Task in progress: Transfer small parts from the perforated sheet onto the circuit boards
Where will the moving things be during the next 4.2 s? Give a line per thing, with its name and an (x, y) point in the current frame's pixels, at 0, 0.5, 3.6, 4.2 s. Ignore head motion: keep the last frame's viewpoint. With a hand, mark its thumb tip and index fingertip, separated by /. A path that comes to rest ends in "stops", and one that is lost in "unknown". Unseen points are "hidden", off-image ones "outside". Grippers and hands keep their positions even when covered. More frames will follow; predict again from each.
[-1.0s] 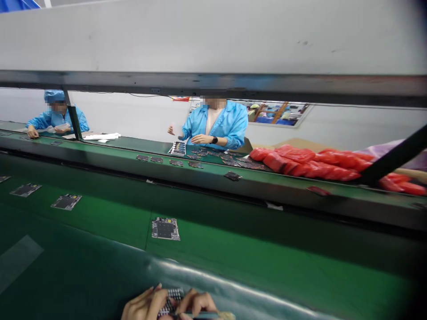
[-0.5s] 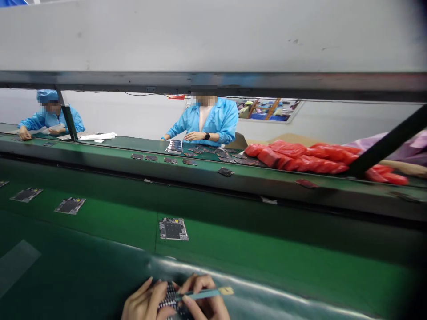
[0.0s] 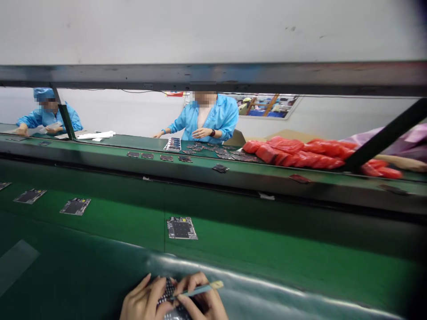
light blue tweezers with yellow end: (199, 290) (213, 225) hidden (155, 206)
clear perforated sheet of small parts: (168, 298) (166, 288) hidden (160, 281)
left hand: (168, 304)/(168, 280) (170, 295)/(165, 266) unknown
right hand: (183, 294)/(187, 296) (199, 223)/(206, 221) unknown

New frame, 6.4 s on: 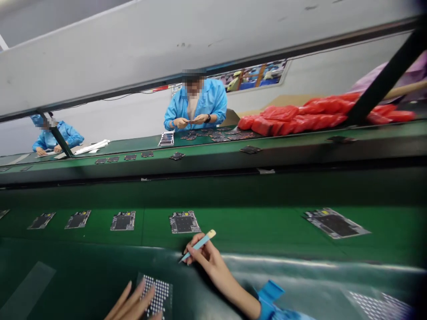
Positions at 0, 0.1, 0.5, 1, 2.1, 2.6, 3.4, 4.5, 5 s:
light blue tweezers with yellow end: (198, 245) (198, 245) (198, 248) (190, 289) (195, 230) (171, 206) (187, 205) (194, 296) (197, 296)
clear perforated sheet of small parts: (157, 296) (154, 299) (147, 308) (138, 313) (143, 295) (160, 279) hidden hidden hidden
right hand: (190, 246)/(192, 244) (188, 248)/(192, 246) (188, 249)/(192, 248) (179, 297)/(182, 295) (185, 228)/(190, 229) (163, 204)/(169, 205) (179, 202)/(186, 203) (187, 297)/(185, 299) (185, 298)/(185, 304)

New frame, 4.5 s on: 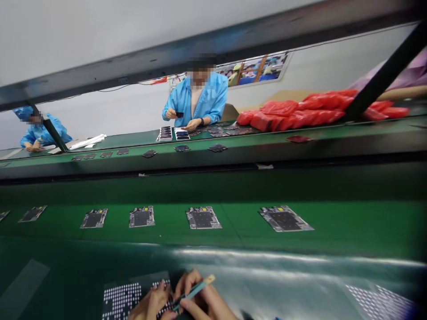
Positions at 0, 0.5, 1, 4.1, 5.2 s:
light blue tweezers with yellow end: (192, 292) (195, 292) (181, 212) hidden (191, 242)
clear perforated sheet of small parts: hidden hidden hidden (156, 287) (133, 293)
right hand: (185, 294)/(182, 296) (183, 295)/(183, 301) (172, 213)/(178, 211) unknown

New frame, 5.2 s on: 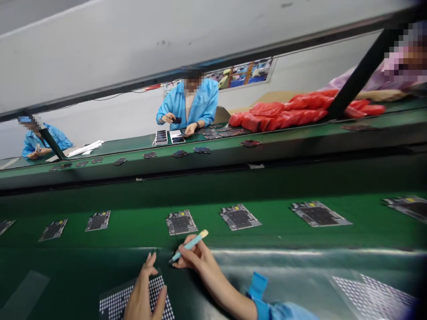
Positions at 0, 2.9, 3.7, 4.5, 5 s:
light blue tweezers with yellow end: (189, 245) (190, 243) (161, 206) (191, 222) (183, 262)
clear perforated sheet of small parts: (135, 301) hidden (157, 284) (157, 284) (147, 293)
left hand: (158, 279)/(160, 271) (150, 230)/(146, 221) (154, 234)/(155, 221) (159, 234)/(159, 216) unknown
right hand: (179, 245)/(185, 246) (184, 240)/(183, 242) (154, 207)/(159, 205) (183, 216)/(188, 219) (175, 272)/(179, 263)

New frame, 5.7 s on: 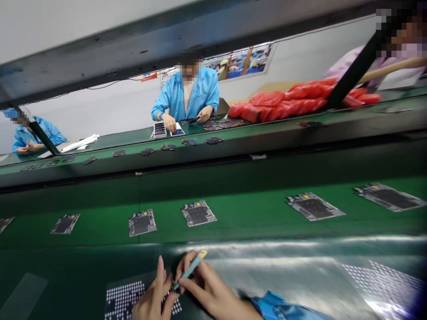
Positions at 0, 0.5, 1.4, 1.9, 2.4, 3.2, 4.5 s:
light blue tweezers with yellow end: (191, 268) (179, 214) (171, 205) (196, 239) (193, 271) (198, 249) (145, 203)
clear perforated sheet of small parts: (140, 300) (142, 286) (161, 281) (144, 291) (140, 299) (144, 299) (157, 275)
left hand: (165, 288)/(159, 262) (161, 274)/(164, 259) (164, 233)/(161, 219) (152, 268)/(153, 245) (164, 294)/(164, 270) (155, 290)/(151, 264) (146, 230)/(140, 216)
right hand: (180, 276)/(182, 276) (169, 213)/(176, 214) (163, 204)/(171, 204) (187, 239)/(190, 240) (185, 278)/(189, 274) (191, 247)/(198, 247) (137, 203)/(144, 202)

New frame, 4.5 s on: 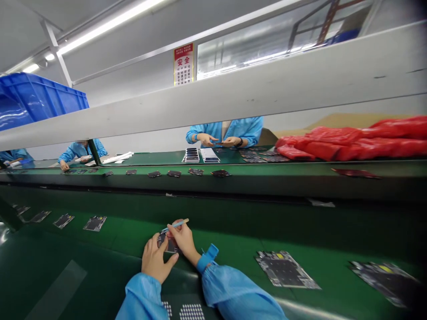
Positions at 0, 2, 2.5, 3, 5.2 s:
light blue tweezers with yellow end: (175, 225) hidden (228, 289) (221, 289) (188, 226)
clear perforated sheet of small parts: (181, 311) hidden hidden (143, 312) (139, 299)

